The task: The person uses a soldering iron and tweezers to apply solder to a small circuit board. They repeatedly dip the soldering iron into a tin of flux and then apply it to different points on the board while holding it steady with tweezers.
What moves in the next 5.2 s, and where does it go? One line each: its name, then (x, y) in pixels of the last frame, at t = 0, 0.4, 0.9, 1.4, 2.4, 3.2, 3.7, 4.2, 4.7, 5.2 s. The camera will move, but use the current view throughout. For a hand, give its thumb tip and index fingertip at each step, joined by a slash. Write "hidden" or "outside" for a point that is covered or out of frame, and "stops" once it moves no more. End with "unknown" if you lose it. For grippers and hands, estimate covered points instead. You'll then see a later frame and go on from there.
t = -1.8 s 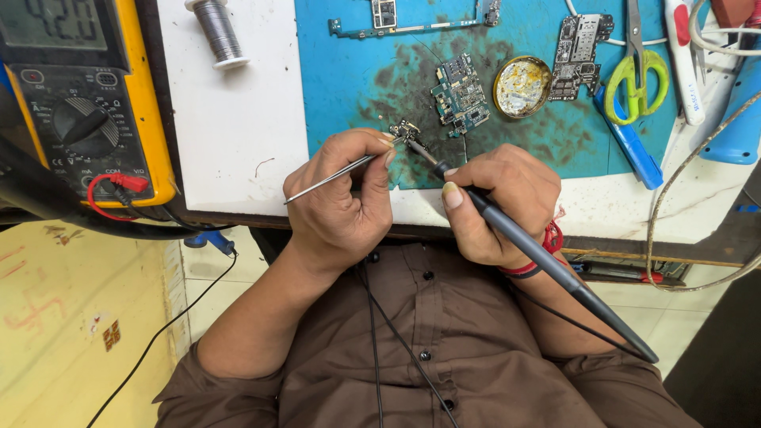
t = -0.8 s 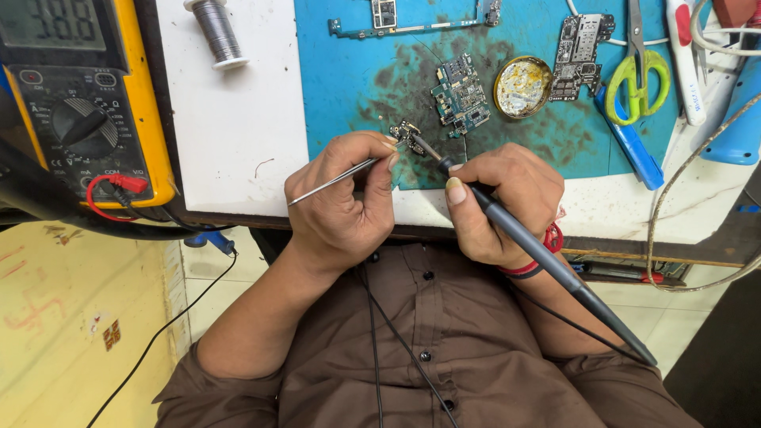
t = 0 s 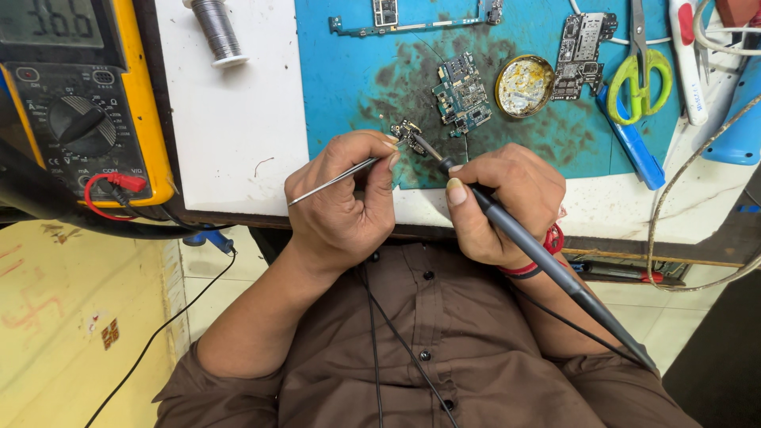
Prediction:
grey soldering iron: (535, 251) (534, 252) (532, 253) (533, 253) (535, 252) (535, 252) (538, 248) (538, 250) (541, 245) (460, 203)
right hand: (453, 177)/(465, 176) (453, 178)/(465, 175) (451, 178)/(463, 175) (450, 181)/(462, 175) (455, 180)/(466, 175) (455, 178)/(468, 175) (459, 175)/(471, 174) (457, 177)/(468, 175) (463, 172)/(473, 168) (428, 166)/(426, 143)

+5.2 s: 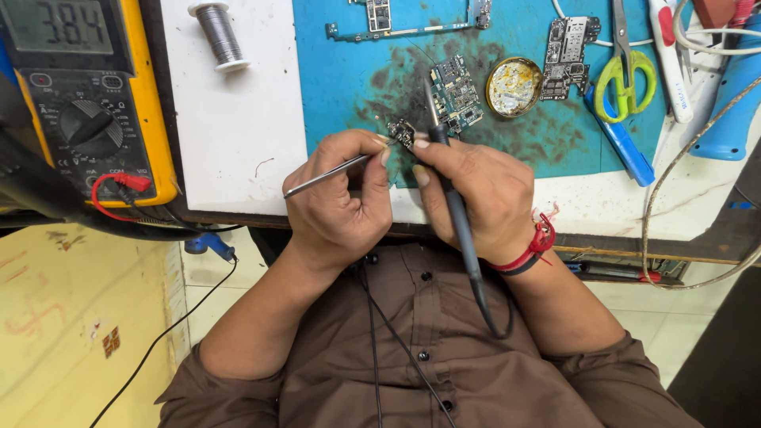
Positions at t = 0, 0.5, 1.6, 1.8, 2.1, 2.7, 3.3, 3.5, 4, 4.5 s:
grey soldering iron: (455, 202) (457, 203) (531, 254) stops
metal tweezers: (331, 174) (324, 170) (348, 178) stops
right hand: (423, 166)/(421, 144) (428, 162)/(422, 139) (452, 183)/(462, 179) stops

